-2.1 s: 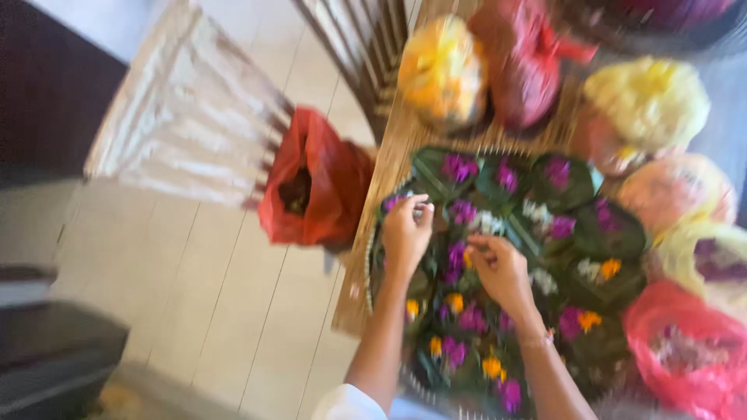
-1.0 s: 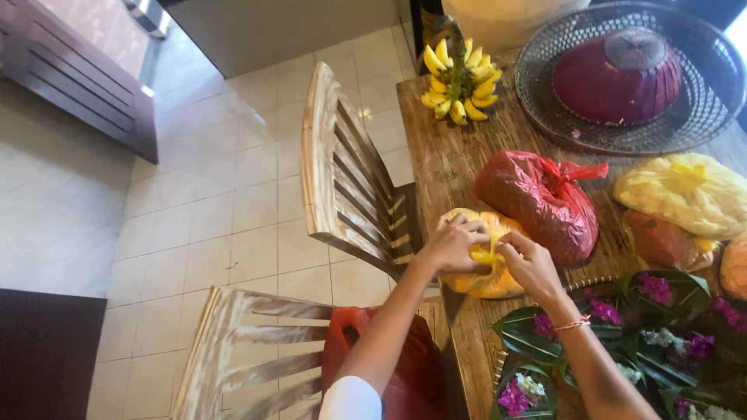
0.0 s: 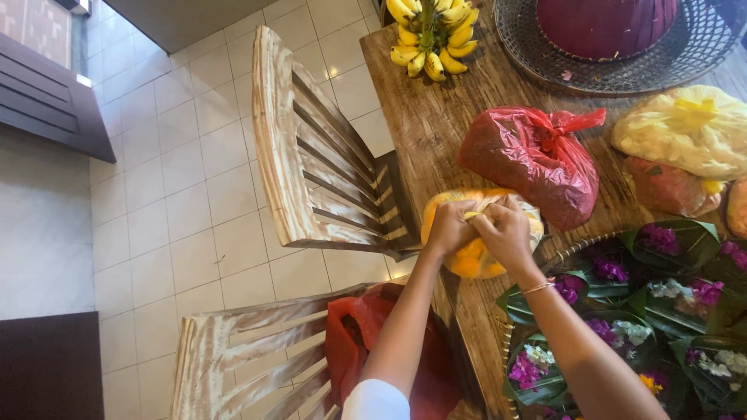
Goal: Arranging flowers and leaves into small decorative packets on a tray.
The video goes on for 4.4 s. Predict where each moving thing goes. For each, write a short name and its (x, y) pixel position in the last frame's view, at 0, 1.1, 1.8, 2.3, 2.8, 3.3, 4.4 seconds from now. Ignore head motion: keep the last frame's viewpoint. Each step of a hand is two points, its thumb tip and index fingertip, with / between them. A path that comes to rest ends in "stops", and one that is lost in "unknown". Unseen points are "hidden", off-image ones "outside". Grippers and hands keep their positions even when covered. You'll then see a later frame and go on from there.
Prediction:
yellow plastic bag of marigolds: (481, 233) (485, 242) (452, 230) stops
orange marigold flower: hidden hidden (545, 319) outside outside outside outside
left hand: (492, 224)/(478, 218) (450, 246)/(456, 226) (556, 344)/(548, 293) outside outside outside/(685, 411) outside
right hand: (477, 216)/(487, 222) (509, 241)/(505, 241) (564, 325)/(556, 305) outside outside (731, 391)/(722, 389) outside

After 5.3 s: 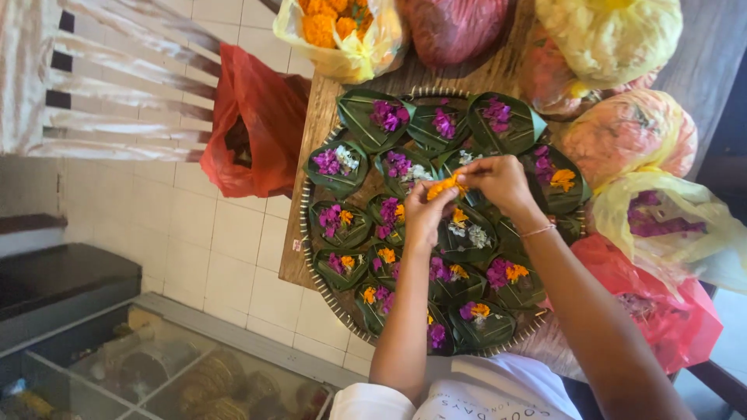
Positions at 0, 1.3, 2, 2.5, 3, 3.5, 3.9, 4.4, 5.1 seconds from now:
orange marigold flower: (444, 187) (374, 199) (348, 194) (322, 198) (329, 168) (352, 149) (356, 142) (404, 131) (390, 154)
left hand: (453, 189)/(444, 188) (385, 202)/(370, 194) (356, 197)/(346, 191) (329, 198)/(315, 193) (341, 175)/(326, 163) (359, 151)/(349, 145) (362, 148)/(347, 143) (406, 134)/(395, 129) (394, 158)/(384, 149)
right hand: (462, 180)/(462, 174) (399, 165)/(396, 160) (355, 186)/(353, 179) (316, 159)/(321, 155) (331, 167)/(325, 152) (362, 124)/(364, 118) (361, 102)/(362, 98) (414, 125)/(414, 121) (418, 125)/(431, 110)

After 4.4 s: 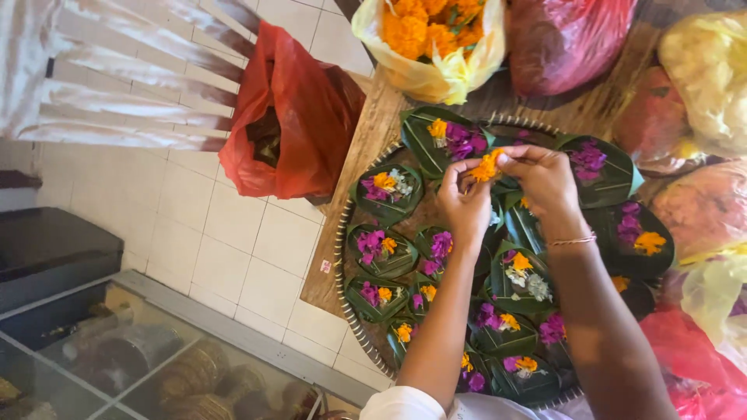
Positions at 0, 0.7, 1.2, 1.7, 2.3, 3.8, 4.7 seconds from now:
orange marigold flower: (487, 166) (461, 188) (457, 208) (383, 199) (390, 204) (594, 228) outside
white flower sprig: (482, 217) (482, 217) (485, 226) (420, 194) (433, 202) hidden hidden
left hand: (491, 172)/(478, 163) (466, 195)/(453, 181) (455, 215)/(451, 203) (385, 207)/(377, 185) (395, 213)/(386, 187) (592, 228)/(578, 217) outside
right hand: (499, 160)/(498, 155) (510, 163)/(530, 148) (493, 240)/(505, 234) (414, 207)/(409, 182) (438, 209)/(448, 203) (633, 205)/(632, 198) outside

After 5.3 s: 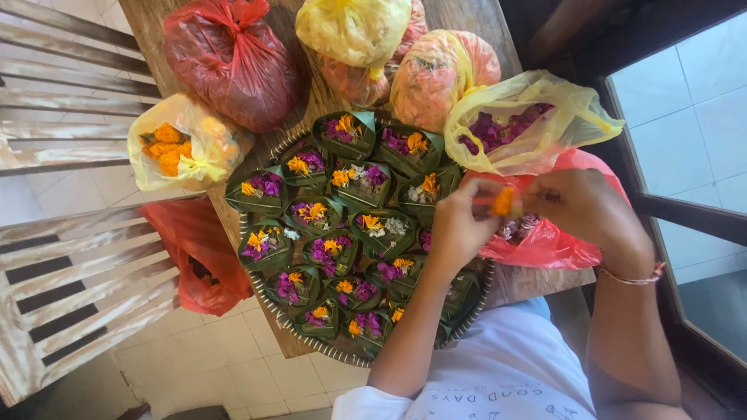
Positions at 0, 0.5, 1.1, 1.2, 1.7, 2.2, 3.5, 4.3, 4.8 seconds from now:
red plastic bag of shredded leaves: (231, 64) (231, 64) (220, 110) (215, 105) (254, 108) (611, 360) (619, 271) (571, 260) (605, 280)
orange marigold flower: (503, 202) (477, 220) stops
left hand: (505, 212)/(497, 187) (423, 188)/(417, 189) (232, 141)/(190, 138) (235, 142)/(198, 136) (196, 205)/(158, 201) outside/(615, 398) (610, 292)/(614, 277) (530, 261)/(544, 250) (603, 325)/(588, 308)
right hand: (523, 201)/(526, 197) (444, 183)/(461, 185) (253, 125)/(255, 89) (242, 120)/(254, 81) (299, 148)/(296, 134) (662, 356)/(660, 349) (634, 241)/(627, 245) (641, 232)/(632, 231) (594, 316)/(597, 293)

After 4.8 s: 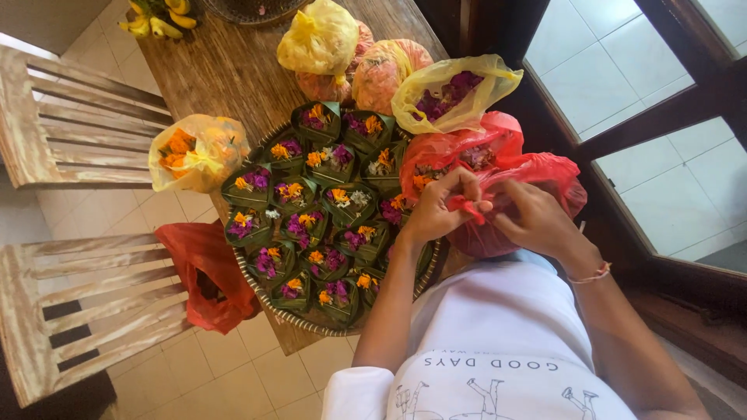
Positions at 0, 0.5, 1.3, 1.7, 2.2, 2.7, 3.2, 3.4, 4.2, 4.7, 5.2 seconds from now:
handful of shredded green leaves: hidden hidden hidden hidden (493, 201) (478, 194) (313, 274) (295, 292) (289, 302) (280, 310) (336, 314)
left hand: (487, 208)/(474, 198) (486, 218)/(475, 206) (459, 230)/(454, 187) (469, 227)/(465, 176) (475, 219)/(469, 186) (443, 200)/(448, 184) (293, 265)/(307, 248) (283, 273)/(297, 266) (265, 291)/(277, 291) (254, 293)/(276, 300) (320, 284)/(340, 282)
right hand: (495, 217)/(494, 199) (507, 226)/(503, 182) (485, 210)/(486, 199) (480, 223)/(470, 196) (512, 206)/(497, 190) (498, 197)/(476, 187) (318, 290)/(301, 272) (290, 314)/(271, 300) (309, 307)/(308, 299) (315, 307)/(315, 300) (333, 303)/(335, 294)

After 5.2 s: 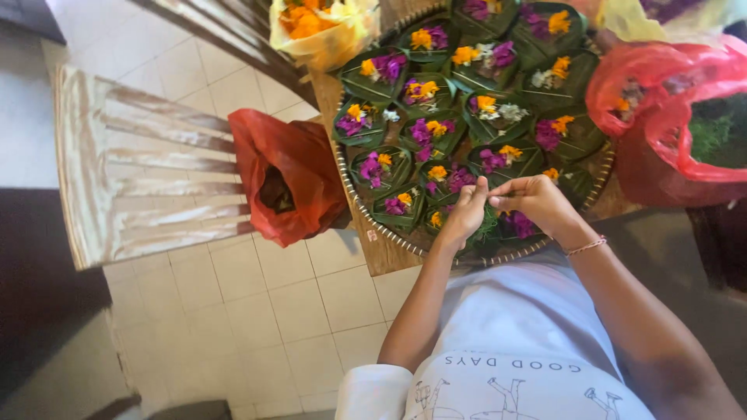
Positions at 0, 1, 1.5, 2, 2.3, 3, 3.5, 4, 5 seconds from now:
handful of shredded green leaves: (486, 219) (510, 221) (523, 211) (529, 174) (537, 156) (510, 156) (515, 143) (485, 172) (451, 177)
left hand: (480, 178)/(483, 190) (500, 168)/(501, 182) (523, 161)/(532, 186) (498, 142)/(521, 144) (497, 140)/(520, 136) (482, 141)/(496, 143) (480, 137)/(502, 132) (450, 160)/(467, 152) (423, 166)/(442, 157)
right hand: (495, 203)/(491, 196) (520, 207)/(513, 195) (573, 179)/(572, 173) (563, 170)/(566, 155) (556, 163)/(558, 152) (585, 120)/(580, 113) (526, 145)/(518, 127) (519, 136)/(509, 129) (463, 170)/(459, 165)

